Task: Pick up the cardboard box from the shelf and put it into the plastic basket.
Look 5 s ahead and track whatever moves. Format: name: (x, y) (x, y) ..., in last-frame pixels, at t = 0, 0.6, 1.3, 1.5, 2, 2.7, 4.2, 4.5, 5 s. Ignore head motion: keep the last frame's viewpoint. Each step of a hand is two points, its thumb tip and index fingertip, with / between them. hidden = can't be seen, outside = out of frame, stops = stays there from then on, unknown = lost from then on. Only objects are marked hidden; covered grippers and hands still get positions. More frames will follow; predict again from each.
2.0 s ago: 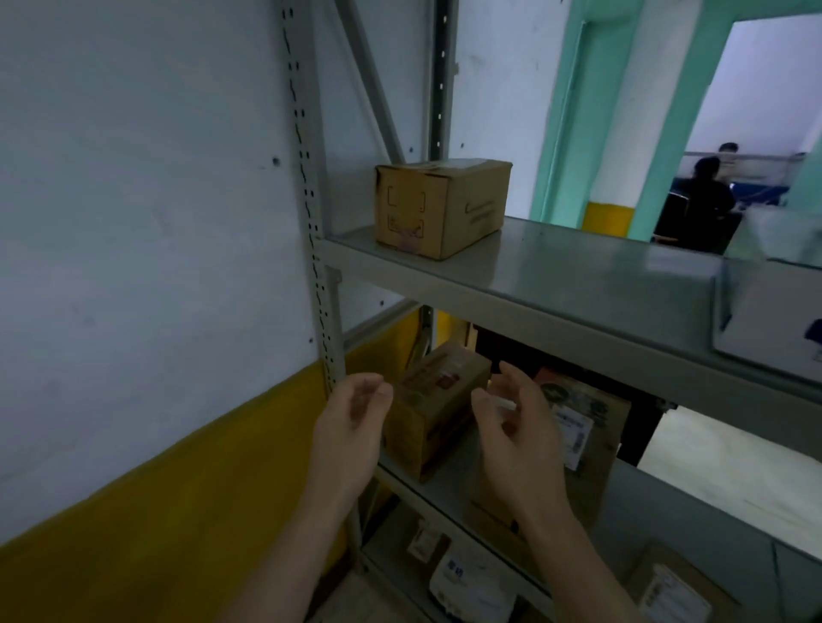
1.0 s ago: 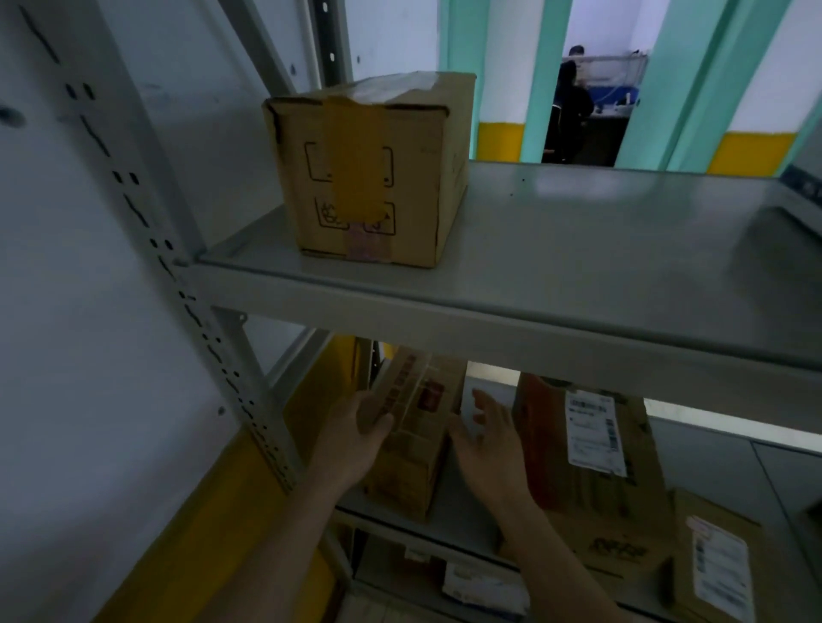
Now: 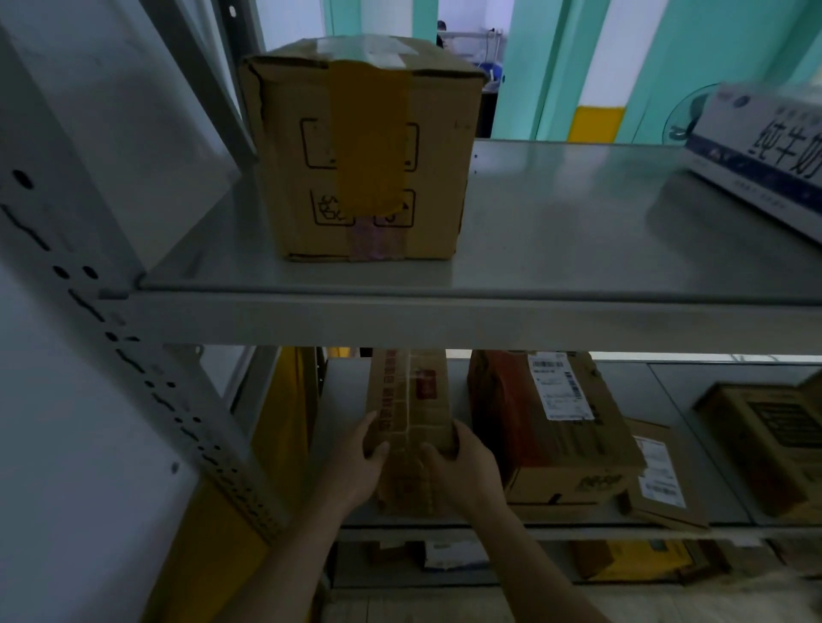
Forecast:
cardboard box with red stripe and slanted label: (410, 428) (393, 426) (405, 434) (403, 436) (401, 432) (401, 430) (395, 438) (402, 444) (405, 434)
left hand: (387, 441)/(380, 408) (400, 428)/(356, 416) (348, 454)/(354, 434) (354, 472)/(343, 436) (375, 456)/(359, 443) (397, 418)/(381, 406) (356, 438)/(342, 415) (359, 462)/(353, 439) (370, 464)/(330, 427)
right hand: (423, 444)/(429, 427) (427, 450)/(428, 440) (437, 474)/(458, 449) (440, 482)/(454, 463) (451, 422)/(445, 437) (400, 435)/(442, 410) (415, 460)/(448, 431) (432, 472)/(461, 440) (432, 464)/(469, 427)

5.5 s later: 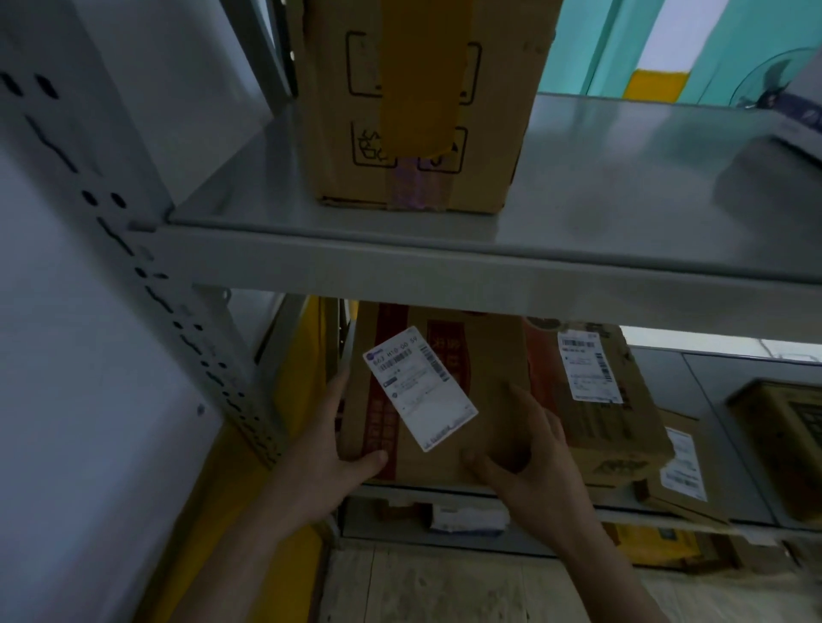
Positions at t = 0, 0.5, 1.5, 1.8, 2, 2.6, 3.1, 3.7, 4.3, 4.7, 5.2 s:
cardboard box with red stripe and slanted label: (434, 394) (444, 420) (429, 401) (418, 394) (417, 393) (410, 398) stops
large red and brown cardboard box with black print: (593, 398) (593, 398) (593, 398) (593, 398) (593, 398) (593, 398) (593, 398) (593, 398) (616, 411) (631, 410) (705, 446)
left hand: (391, 447)/(348, 359) (393, 506)/(363, 408) (395, 473)/(368, 390) (398, 442)/(373, 371) (396, 431)/(374, 369) (383, 431)/(371, 383) (407, 395)/(394, 362) (549, 390)/(527, 361) (587, 406)/(545, 356) (595, 415)/(551, 354) (655, 484)/(602, 388)
right hand: (468, 455)/(511, 380) (484, 520)/(540, 426) (457, 473)/(499, 395) (440, 442)/(477, 384) (436, 435)/(471, 384) (429, 438)/(459, 393) (450, 405)/(466, 373) (590, 378)/(606, 351) (612, 410)/(631, 365) (632, 417)/(651, 362) (698, 492)/(736, 405)

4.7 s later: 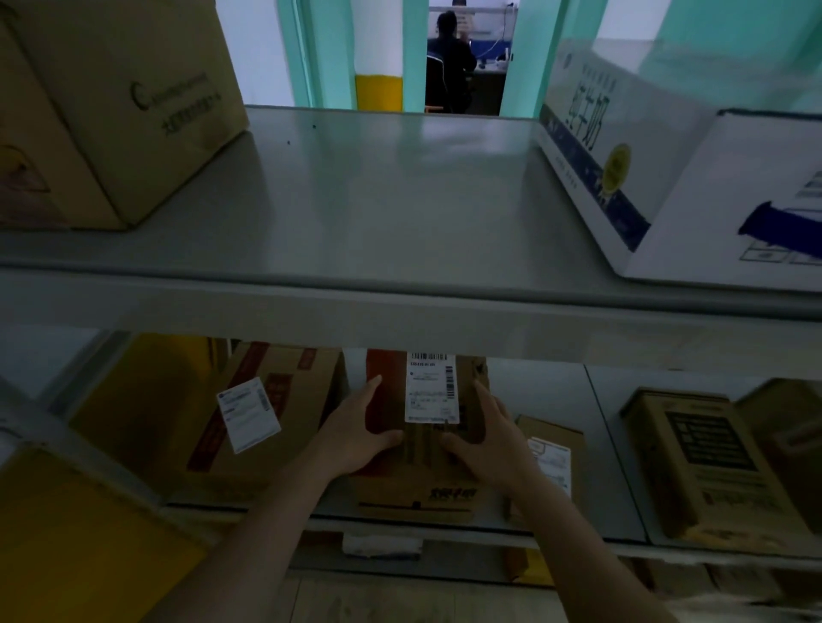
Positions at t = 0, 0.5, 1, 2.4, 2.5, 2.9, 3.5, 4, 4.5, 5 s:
large red and brown cardboard box with black print: (423, 426) (427, 454) (444, 487) (433, 437) (430, 432) (421, 427) stops
left hand: (405, 432)/(379, 370) (407, 505)/(370, 404) (418, 561)/(370, 437) (416, 461)/(383, 376) (414, 449)/(380, 371) (409, 430)/(380, 372) (418, 411)/(393, 362) (550, 451)/(541, 407) (574, 486)/(540, 452) (555, 502)/(516, 463)
right hand: (441, 433)/(476, 375) (449, 513)/(501, 419) (474, 579)/(540, 453) (451, 468)/(497, 388) (448, 453)/(491, 382) (439, 433)/(477, 378) (463, 418)/(498, 383) (588, 467)/(609, 441) (618, 488)/(629, 455) (583, 511)/(589, 481)

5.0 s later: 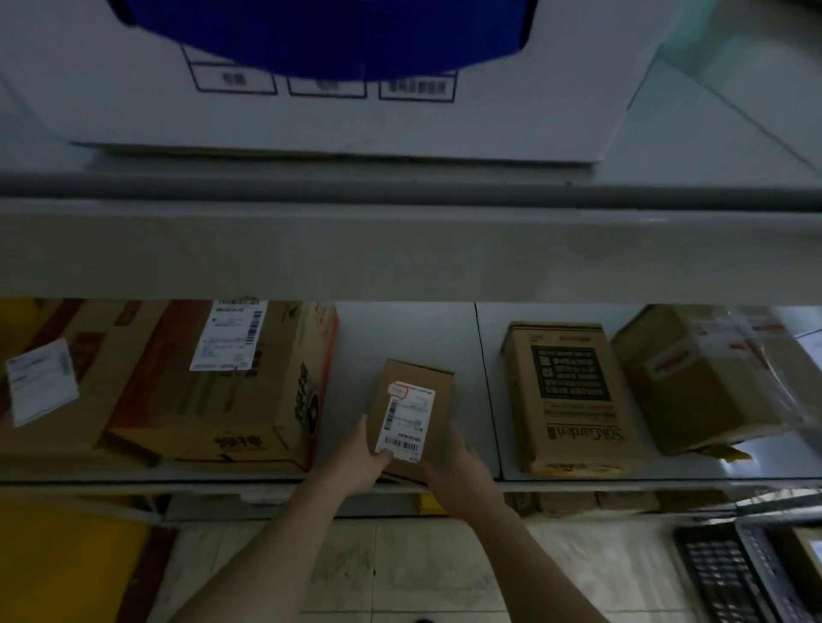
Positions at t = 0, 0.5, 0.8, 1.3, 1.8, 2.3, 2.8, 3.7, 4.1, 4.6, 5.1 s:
small flat cardboard box with white label: (410, 421) (411, 412) (411, 397) (416, 363) (439, 413) (449, 427) (435, 384) (430, 403) (431, 425) (432, 427) (503, 447)
left hand: (395, 447)/(368, 409) (387, 433)/(381, 404) (384, 432)/(375, 399) (391, 412)/(378, 368) (422, 351)/(426, 314) (432, 370)/(448, 347) (395, 340)/(396, 319) (405, 463)/(376, 349) (405, 502)/(349, 370) (405, 505)/(343, 379) (480, 527)/(417, 383)
right hand: (413, 455)/(433, 422) (412, 453)/(431, 418) (433, 435)/(439, 413) (449, 406)/(464, 377) (488, 369)/(482, 346) (491, 363)/(503, 310) (504, 388)/(541, 340) (461, 475)/(513, 358) (464, 517)/(513, 384) (466, 517)/(519, 386) (534, 551)/(595, 425)

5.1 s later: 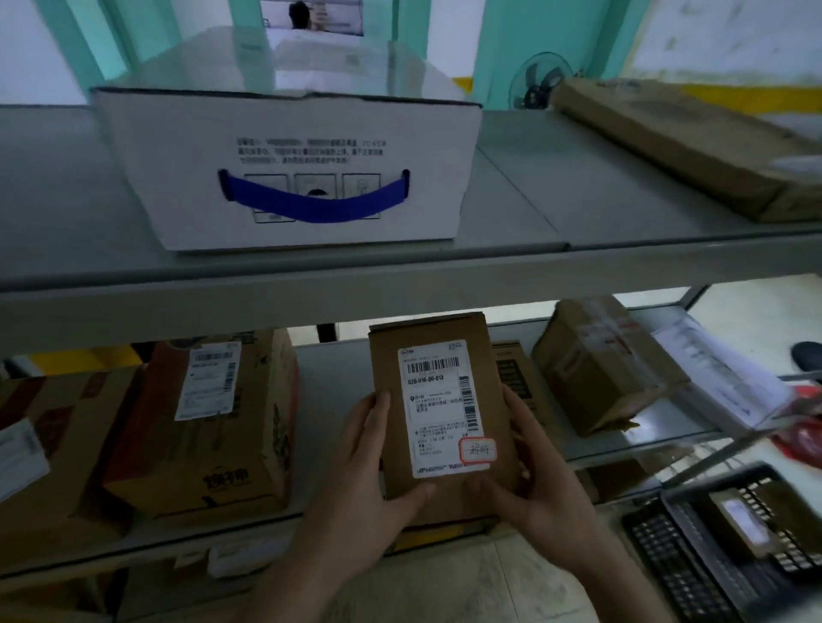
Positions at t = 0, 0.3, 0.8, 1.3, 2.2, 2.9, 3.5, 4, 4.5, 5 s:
small flat cardboard box with white label: (442, 417) (575, 473) outside outside outside outside (763, 520) (760, 520) outside outside
left hand: (434, 477)/(379, 382) (551, 477)/(500, 382) (800, 465)/(792, 448) outside outside (805, 516)/(800, 486) (732, 519)/(735, 496) (728, 517)/(733, 495) (808, 502)/(803, 484) outside
right hand: (471, 483)/(497, 392) (609, 541)/(630, 456) outside outside outside outside (762, 547)/(793, 548) (755, 546)/(787, 549) outside outside

